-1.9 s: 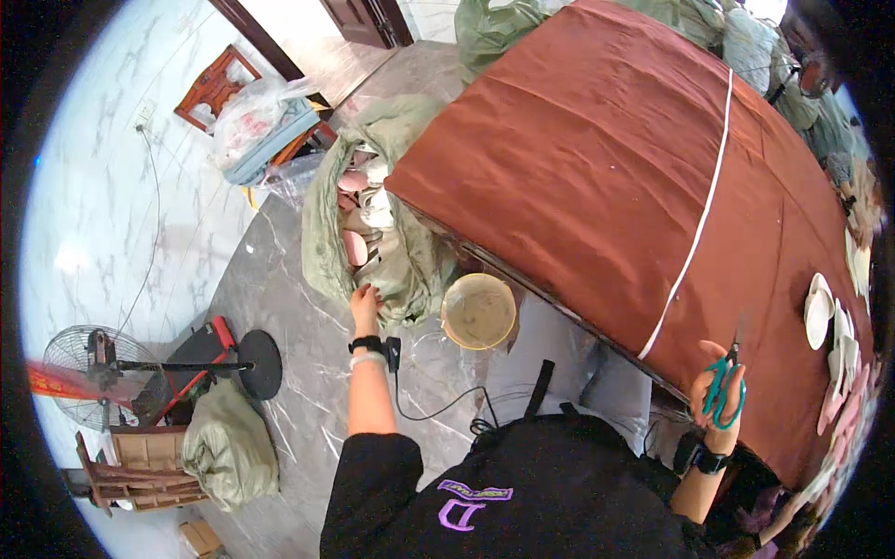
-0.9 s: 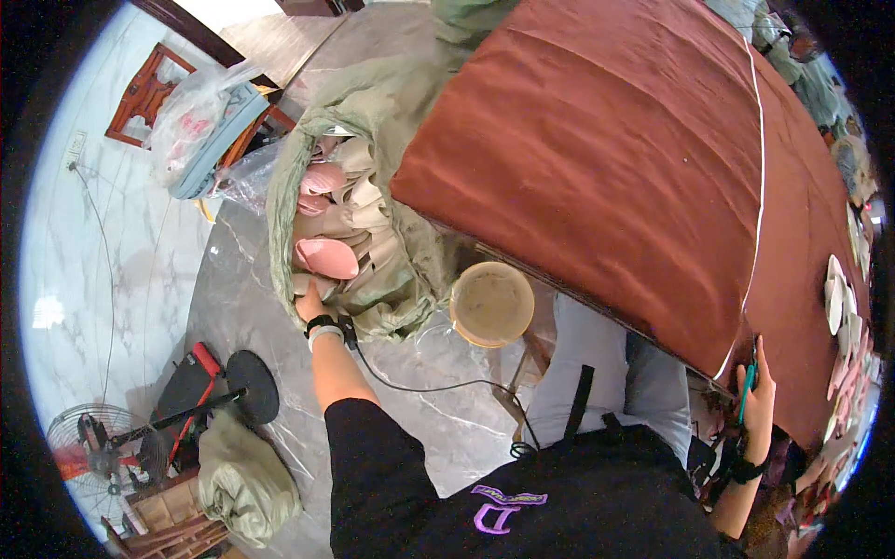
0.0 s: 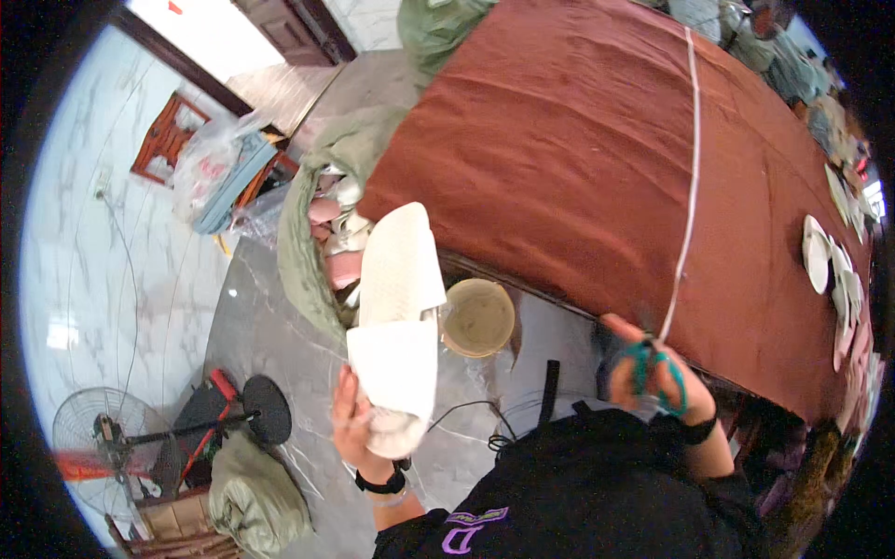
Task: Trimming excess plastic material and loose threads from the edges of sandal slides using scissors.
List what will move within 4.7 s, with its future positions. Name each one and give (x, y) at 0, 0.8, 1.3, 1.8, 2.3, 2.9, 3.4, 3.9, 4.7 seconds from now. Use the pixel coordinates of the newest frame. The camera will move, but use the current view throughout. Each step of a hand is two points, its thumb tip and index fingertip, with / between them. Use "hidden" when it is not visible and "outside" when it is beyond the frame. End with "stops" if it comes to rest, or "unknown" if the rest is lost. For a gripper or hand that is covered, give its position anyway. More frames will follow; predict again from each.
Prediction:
teal-handled scissors: (652, 363) (701, 374) (693, 328) (732, 340) (759, 357) (778, 336) (675, 358) (573, 325) (646, 315)
nested pair of white slides: (396, 330) (499, 232) (414, 259) (391, 328) (452, 311) (435, 282) (481, 422) (493, 451) (310, 395)
clear plastic strip: hidden (596, 273) (632, 260) (646, 295) (687, 307) (625, 288) (577, 275) (532, 317) (672, 216)
left hand: (377, 400)/(353, 381) (418, 365)/(429, 309) (375, 369)/(403, 329) (359, 367)/(366, 313) (390, 355)/(393, 318) (393, 352)/(398, 328) (449, 358)/(441, 320) (495, 361)/(536, 337) (310, 387)/(310, 363)
right hand: (666, 365)/(615, 324) (723, 348)/(643, 391) (699, 299)/(676, 323) (750, 322)/(709, 345) (789, 349)/(738, 365) (779, 346)/(765, 316) (666, 377)/(647, 349) (547, 332)/(563, 298) (618, 327)/(615, 298)

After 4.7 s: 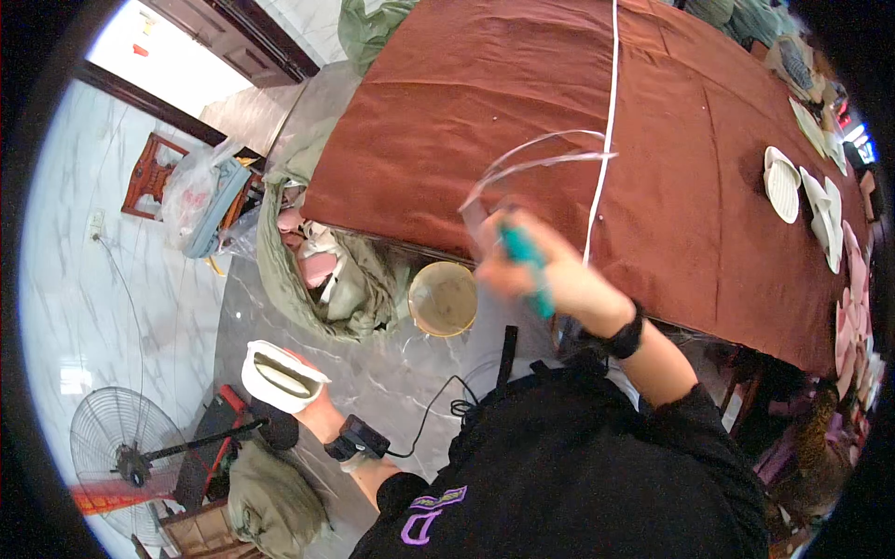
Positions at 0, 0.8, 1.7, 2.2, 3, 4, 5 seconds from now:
teal-handled scissors: (523, 257) (395, 295) (609, 311) (849, 270) (683, 266) (749, 274) (513, 342)
nested pair of white slides: (284, 376) (313, 420) (480, 305) (853, 204) hidden hidden hidden
nested pair of pink slides: (319, 267) (319, 267) (319, 267) (319, 267) (319, 267) (322, 278) (315, 359)
left hand: (284, 368)/(282, 348) (296, 424)/(292, 407) (418, 327)/(416, 286) (427, 280)/(414, 246) (357, 305)/(355, 301) (304, 281)/(308, 278) (346, 365)/(367, 323)
right hand: (489, 271)/(488, 245) (385, 304)/(393, 281) (581, 341)/(574, 290) (861, 255)/(855, 244) (673, 275)/(676, 227) (751, 262)/(753, 246) (514, 336)/(482, 359)

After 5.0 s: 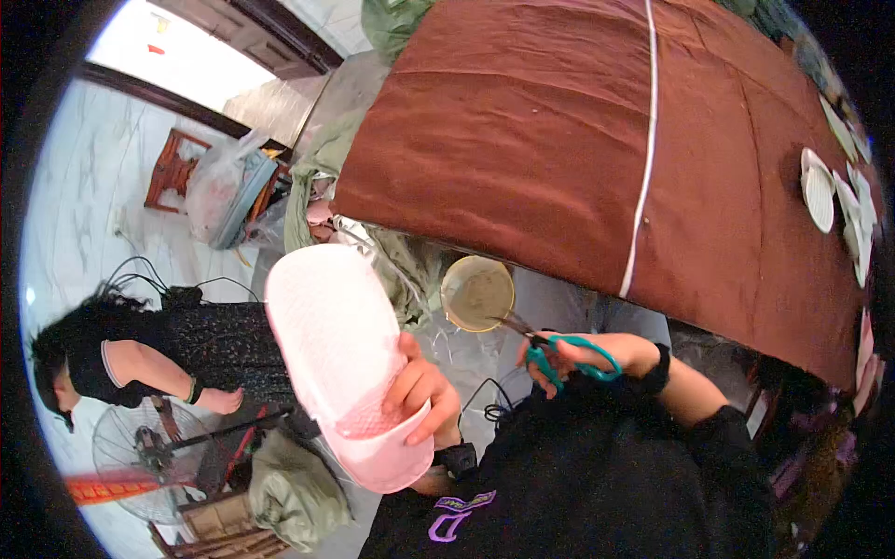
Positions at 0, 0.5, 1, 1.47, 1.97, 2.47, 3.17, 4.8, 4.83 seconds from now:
teal-handled scissors: (557, 349) (577, 340) (637, 234) (621, 215) (820, 261) (868, 283) (770, 316) hidden hidden
nested pair of pink slides: (350, 366) (443, 369) (449, 359) (494, 379) (404, 324) (378, 356) (807, 279) hidden hidden
clear plastic strip: (358, 240) (453, 277) (415, 189) (589, 227) hidden hidden hidden hidden hidden
left hand: (382, 371)/(407, 329) (428, 376)/(467, 339) (404, 346)/(476, 325) (426, 338)/(489, 330) (375, 333)/(396, 315) (367, 287)/(384, 257) (706, 265)/(704, 228) (667, 280)/(673, 254) (666, 280)/(672, 254)
right hand: (559, 344)/(523, 364) (596, 345)/(535, 368) (639, 258)/(591, 219) (598, 228)/(593, 198) (858, 258)/(865, 245) (872, 285)/(877, 276) (746, 326)/(759, 301) unknown

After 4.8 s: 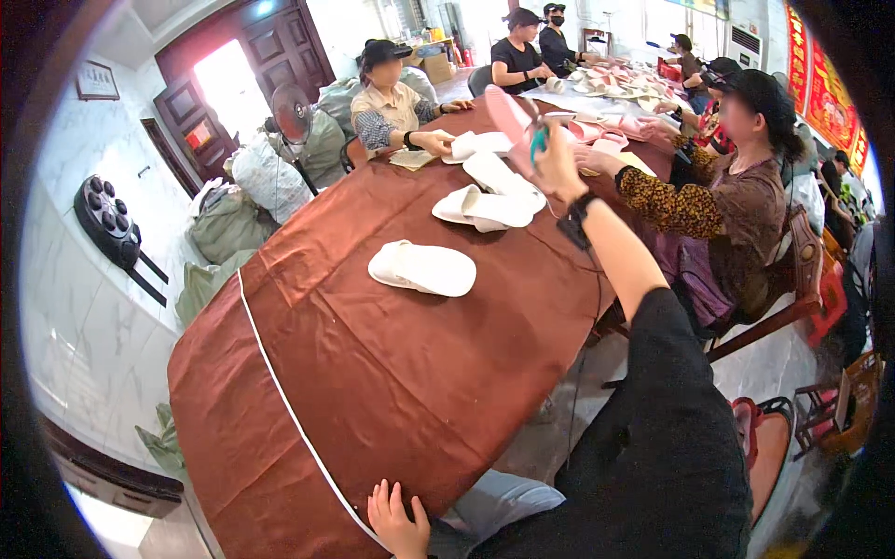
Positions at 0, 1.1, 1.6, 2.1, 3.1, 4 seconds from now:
teal-handled scissors: (538, 143) (465, 381) (405, 531) (391, 519) (412, 510) outside
clear plastic strip: hidden (365, 395) outside hidden hidden hidden
left hand: (415, 500)/(398, 488) (421, 499)/(377, 486) outside outside outside outside
right hand: (530, 140)/(541, 124) (445, 396)/(428, 382) (407, 556)/(389, 534) (384, 531)/(368, 515) (403, 512)/(393, 496) outside

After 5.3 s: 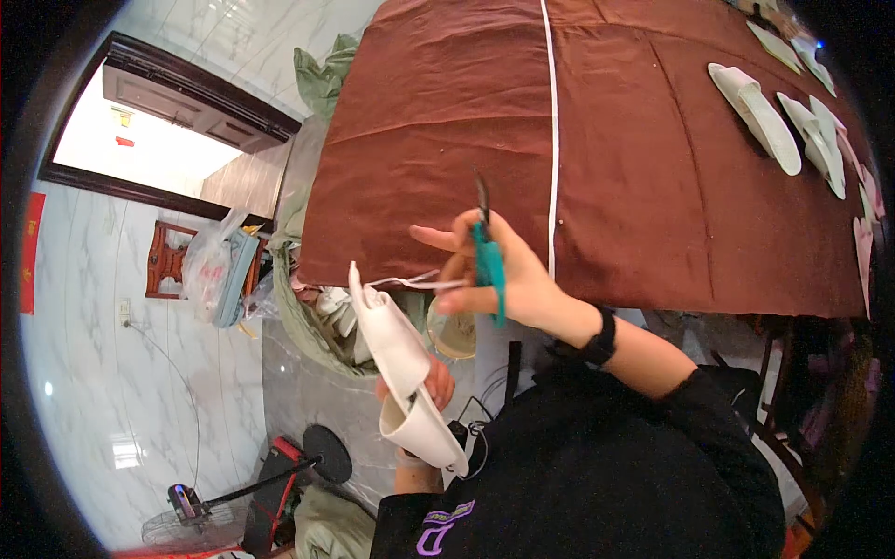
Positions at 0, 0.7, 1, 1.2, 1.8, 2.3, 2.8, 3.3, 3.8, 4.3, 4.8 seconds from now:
teal-handled scissors: (487, 254) (468, 254) (407, 307) (415, 318) (599, 324) hidden (715, 237) (681, 237) (704, 248) (703, 259) (675, 267)
nested pair of white slides: (403, 372) (319, 445) (350, 456) (353, 447) (512, 285) hidden hidden hidden hidden hidden hidden
nested pair of white slides: hidden hidden hidden hidden hidden hidden hidden hidden hidden (360, 304) (315, 389)
clear plastic strip: (417, 282) (418, 282) (387, 328) hidden hidden hidden hidden hidden hidden hidden hidden
green woven sack: (333, 310) (333, 310) (333, 310) (333, 310) (333, 310) (333, 310) (333, 310) (324, 312) (345, 293) stops
left hand: (376, 374)/(420, 382) (316, 453)/(315, 436) (343, 466)/(336, 452) (347, 461)/(339, 444) (496, 349)/(479, 308) (398, 325)/(400, 308) (372, 345)/(368, 343) (411, 356)/(409, 356) (375, 318)/(365, 316) (379, 315)/(373, 309) (310, 404)/(309, 398)
right hand: (442, 307)/(460, 242) (432, 272)/(443, 240) (393, 322)/(393, 299) (414, 322)/(404, 305) (565, 367)/(582, 309) unknown

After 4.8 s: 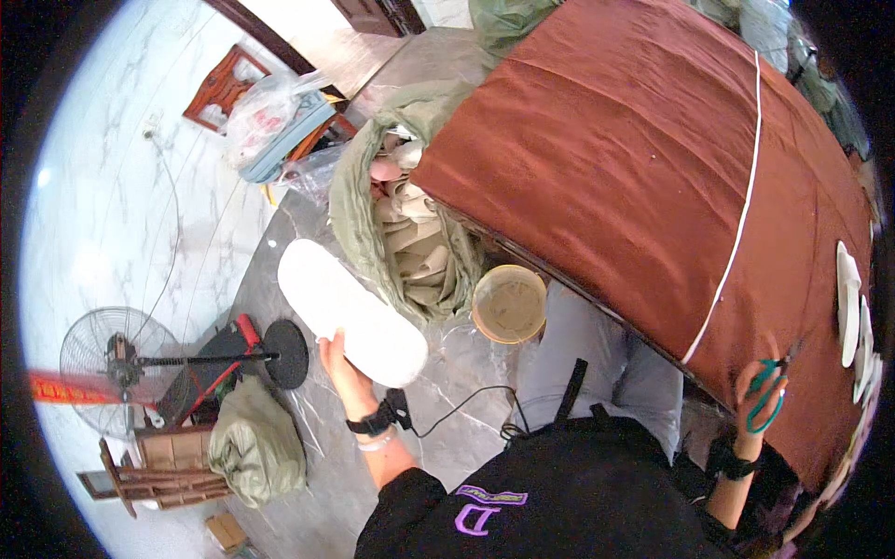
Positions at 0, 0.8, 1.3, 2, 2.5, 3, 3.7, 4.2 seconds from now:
teal-handled scissors: (769, 386) (647, 411) (628, 396) (607, 388) (612, 384) (603, 397) (603, 395) (600, 406)
nested pair of white slides: (352, 313) (479, 347) (469, 347) (451, 362) (460, 376) (456, 373) (468, 388) (463, 377)
left hand: (339, 329)/(338, 319) (441, 382)/(456, 347) (448, 384)/(448, 341) (427, 405)/(441, 372) (422, 407)/(445, 376) (417, 401)/(443, 381) (439, 424)/(468, 415) (422, 410)/(454, 381)
right hand: (783, 373)/(773, 335) (667, 413)/(584, 437) (639, 383)/(574, 416) (623, 367)/(551, 377) (617, 388)/(557, 376) (603, 426)/(554, 415) (601, 410)/(557, 408) (602, 437)/(551, 422)

